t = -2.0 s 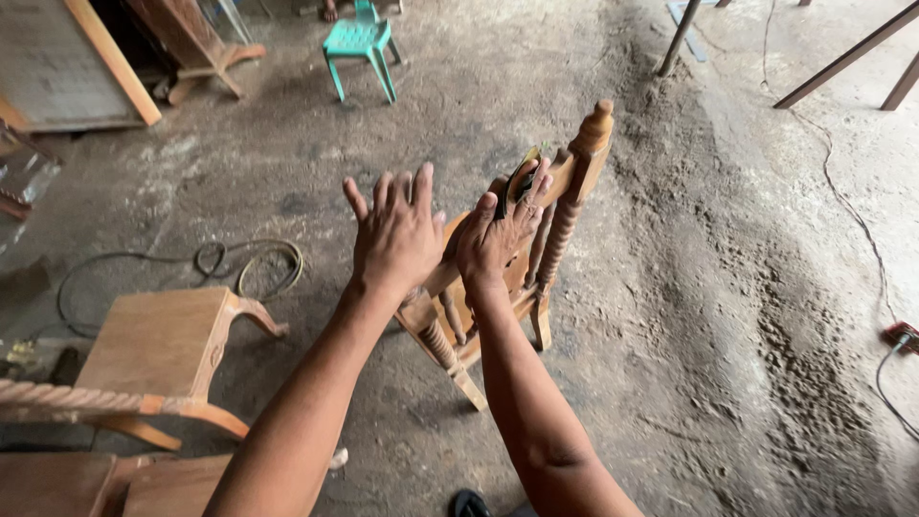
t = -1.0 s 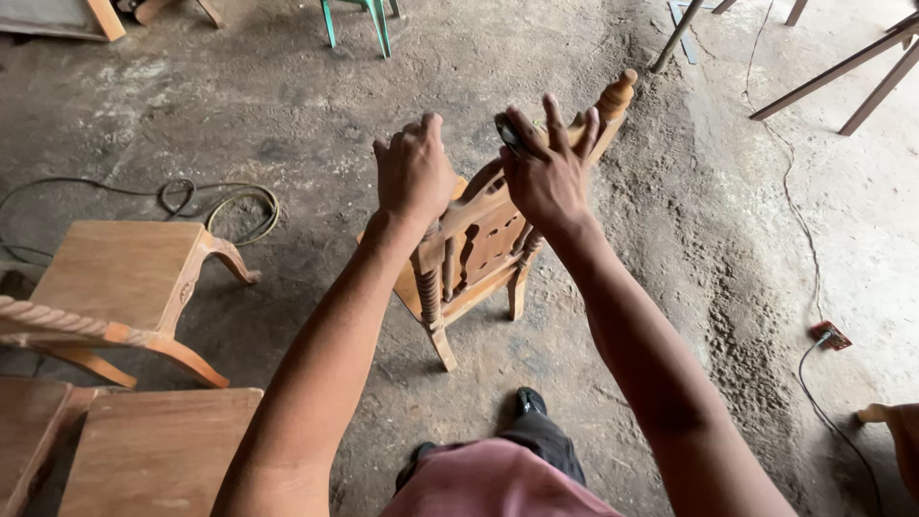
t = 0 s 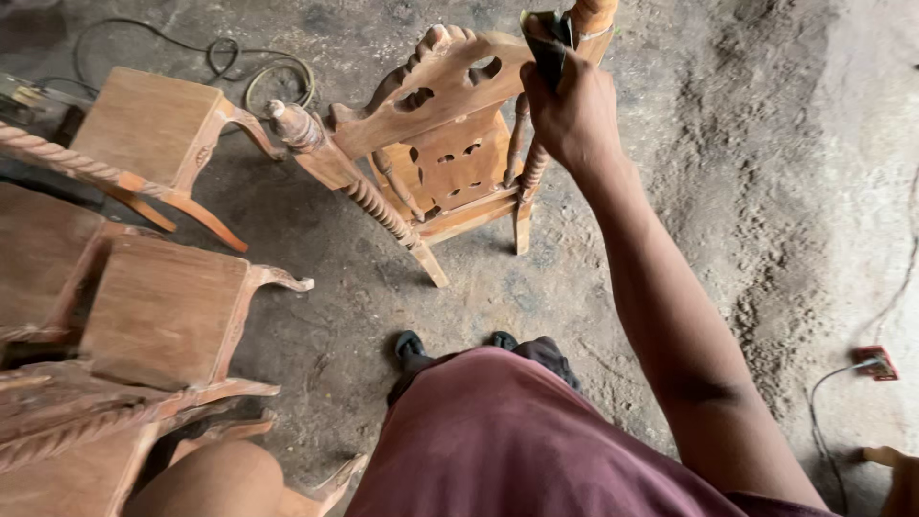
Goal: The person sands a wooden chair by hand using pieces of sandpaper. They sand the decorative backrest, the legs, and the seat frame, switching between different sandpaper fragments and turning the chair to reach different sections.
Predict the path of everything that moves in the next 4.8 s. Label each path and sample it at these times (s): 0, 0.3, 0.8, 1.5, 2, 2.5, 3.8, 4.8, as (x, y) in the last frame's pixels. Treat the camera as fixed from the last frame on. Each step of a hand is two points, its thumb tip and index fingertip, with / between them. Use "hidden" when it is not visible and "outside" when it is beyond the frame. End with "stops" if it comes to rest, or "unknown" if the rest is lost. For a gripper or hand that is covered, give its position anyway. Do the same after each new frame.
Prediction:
carved wooden chair: (449, 151) (454, 156) (419, 150) (429, 125) (427, 126) (428, 117) (422, 108) (412, 136)
folded piece of sandpaper: (547, 43) (534, 50) (453, 45) (549, 74) (563, 74) (561, 109) (564, 106) (544, 66)
left hand: (316, 265)/(300, 233) (336, 269)/(327, 236) (336, 28)/outside (459, 29)/(419, 44) (444, 35)/(409, 51) (451, 25)/(411, 40) (450, 19)/(412, 32) (452, 30)/(413, 42)
right hand: (532, 71)/(535, 30) (513, 121)/(522, 78) (441, 52)/(442, 59) (543, 73)/(541, 85) (556, 68)/(580, 37) (544, 101)/(557, 85) (563, 90)/(571, 70) (530, 47)/(535, 80)

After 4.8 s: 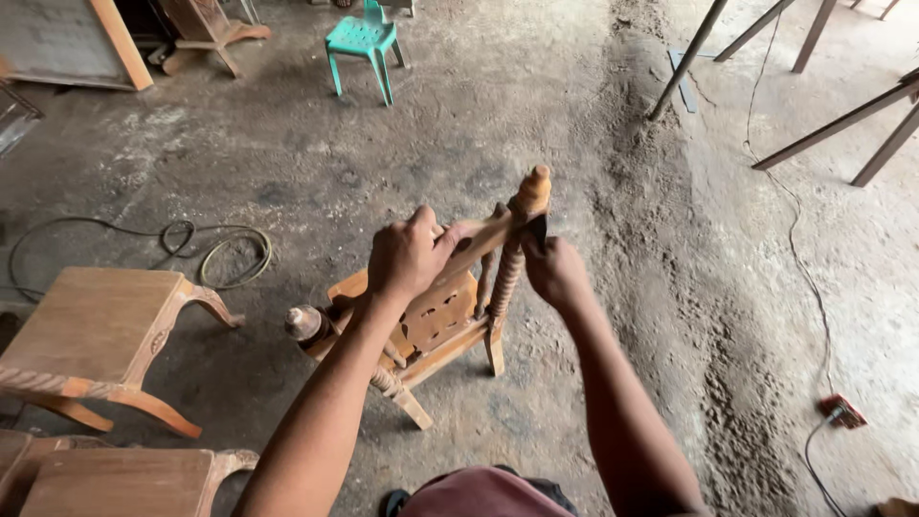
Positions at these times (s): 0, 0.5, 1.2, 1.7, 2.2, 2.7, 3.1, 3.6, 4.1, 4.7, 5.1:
carved wooden chair: (435, 304) (435, 298) (436, 295) (434, 307) (435, 298) (435, 300) (433, 298) (449, 289) (433, 293) (420, 298) (420, 298)
folded piece of sandpaper: (534, 230) (593, 165) (548, 204) (554, 183) (553, 168) (542, 169) (549, 171) (608, 149) (547, 306) (510, 341) (577, 287)
left hand: (465, 220)/(429, 231) (460, 218)/(429, 228) (463, 216)/(429, 231) (464, 228)/(429, 241) (460, 225)/(426, 237) (462, 214)/(430, 227) (463, 218)/(430, 234) (482, 217)/(447, 226) (477, 282)/(442, 254) (493, 340)/(505, 345) (551, 291)/(551, 308)
right hand: (523, 219)/(526, 239) (576, 164)/(559, 169) (541, 204)/(530, 188) (588, 177)/(589, 137) (552, 179)/(538, 175) (544, 184)/(542, 159) (547, 186)/(524, 175) (573, 159)/(565, 146) (550, 322)/(543, 298) (522, 365)/(494, 321) (572, 301)/(553, 255)

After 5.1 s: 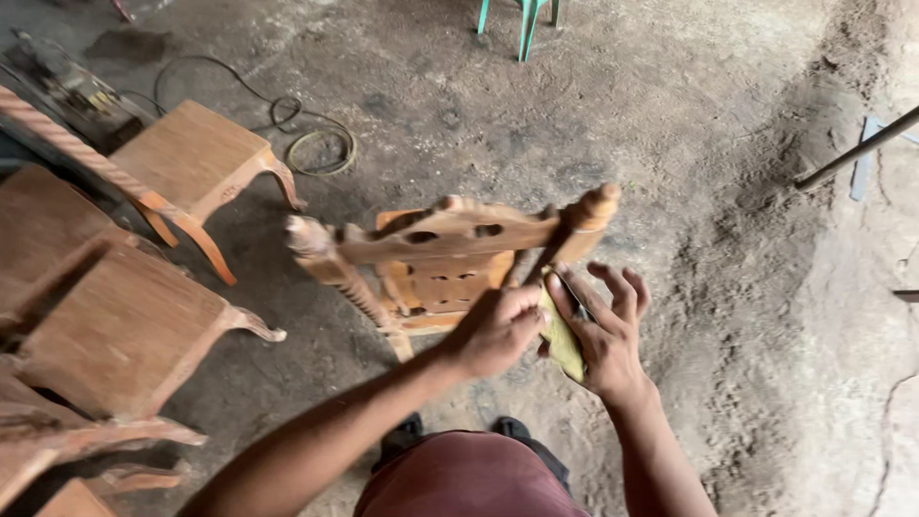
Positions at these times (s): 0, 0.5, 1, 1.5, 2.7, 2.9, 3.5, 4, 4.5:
carved wooden chair: (445, 270) (447, 274) (457, 270) (451, 270) (461, 272) stops
folded piece of sandpaper: (563, 327) (632, 200) (683, 226) (685, 196) (621, 207) (615, 212) (652, 163) (656, 243) (631, 246)
left hand: (538, 318)/(531, 334) (489, 131)/(476, 86) (476, 152)/(464, 96) (479, 157)/(467, 114) (468, 172)/(464, 114) (466, 164)/(464, 101) (478, 172)/(467, 104) (494, 175)/(473, 128) (473, 177)/(464, 129)
right hand: (549, 337)/(551, 283) (634, 194)/(610, 185) (682, 217)/(646, 203) (684, 186)/(647, 167) (612, 227)/(601, 200) (595, 219)/(586, 200) (649, 167)/(660, 118) (664, 227)/(644, 203) (599, 221)/(605, 193)

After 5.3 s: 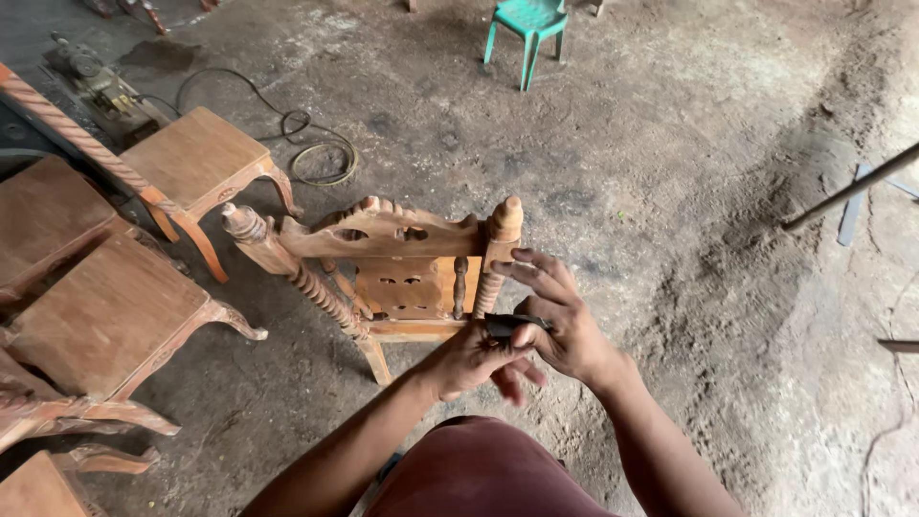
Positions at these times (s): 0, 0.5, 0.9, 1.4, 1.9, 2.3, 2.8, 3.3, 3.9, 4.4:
carved wooden chair: (399, 273) (403, 265) (398, 265) (434, 282) (423, 278) (412, 279) (412, 279) (412, 279) (401, 276) (405, 278)
folded piece of sandpaper: (513, 327) (491, 179) (488, 179) (483, 148) (437, 260) (531, 306) (521, 321) (543, 232) (521, 213) (521, 217)
left hand: (521, 341)/(534, 337) (497, 196)/(512, 203) (494, 188)/(502, 199) (499, 161)/(492, 161) (454, 266)/(454, 242) (540, 310)/(533, 294) (515, 342)/(517, 324) (482, 151)/(471, 137) (475, 185)/(453, 215) (473, 187)/(455, 211)
right hand: (506, 338)/(510, 318) (480, 238)/(509, 212) (479, 241)/(508, 216) (488, 243)/(511, 213) (511, 263)/(533, 228) (544, 299)/(531, 305) (523, 329)/(532, 323) (546, 224)/(544, 234) (511, 207)/(512, 215) (503, 215)/(506, 216)

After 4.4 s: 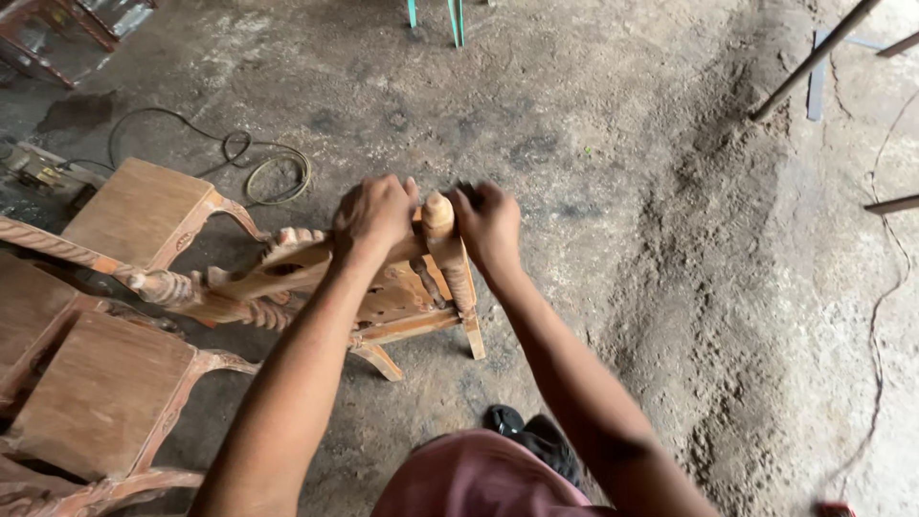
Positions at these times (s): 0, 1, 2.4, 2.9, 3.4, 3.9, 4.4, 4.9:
folded piece of sandpaper: (468, 194) (481, 216) (500, 217) (476, 238) (484, 248) (500, 234) (502, 338) (442, 357)
left hand: (410, 176)/(399, 205) (413, 182)/(408, 211) (419, 178)/(417, 199) (425, 184)/(425, 206) (431, 171)/(421, 202) (435, 161)/(424, 200) (493, 348)/(490, 294) (454, 364)/(475, 350)
right hand: (449, 198)/(453, 197) (469, 206)/(474, 218) (485, 226)/(510, 224) (479, 237)/(490, 240) (489, 237)/(488, 245) (495, 227)/(500, 238) (502, 331)/(498, 308) (452, 360)/(432, 362)

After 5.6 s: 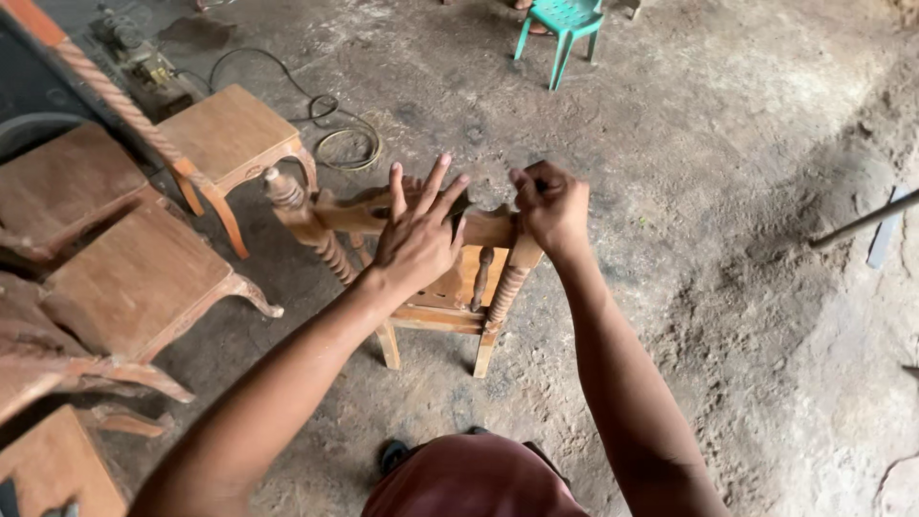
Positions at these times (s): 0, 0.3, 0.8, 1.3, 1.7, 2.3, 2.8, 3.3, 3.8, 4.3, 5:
carved wooden chair: (431, 258) (427, 260) (430, 255) (419, 261) (426, 265) (453, 266) (454, 275) (451, 274) stops
folded piece of sandpaper: (457, 210) (473, 224) (494, 203) (494, 220) (494, 229) (567, 242) (528, 253) (563, 237) (470, 312) (519, 333) (498, 341)
left hand: (475, 221)/(470, 207) (488, 227)/(489, 201) (495, 220)/(497, 198) (510, 219)/(503, 194) (498, 220)/(501, 198) (561, 234)/(574, 226) (524, 227)/(525, 225) (570, 245)/(596, 219) (469, 310)/(465, 319) (496, 332)/(489, 319) (486, 330)/(482, 330)
right hand: (515, 170)/(518, 185) (526, 194)/(512, 189) (541, 182)/(515, 175) (490, 250)/(513, 222) (486, 264)/(513, 230) (491, 249)/(506, 224) (487, 262)/(520, 226) (503, 244)/(514, 228) (524, 290)/(569, 251) (538, 342)/(561, 307) (486, 357)/(504, 306)

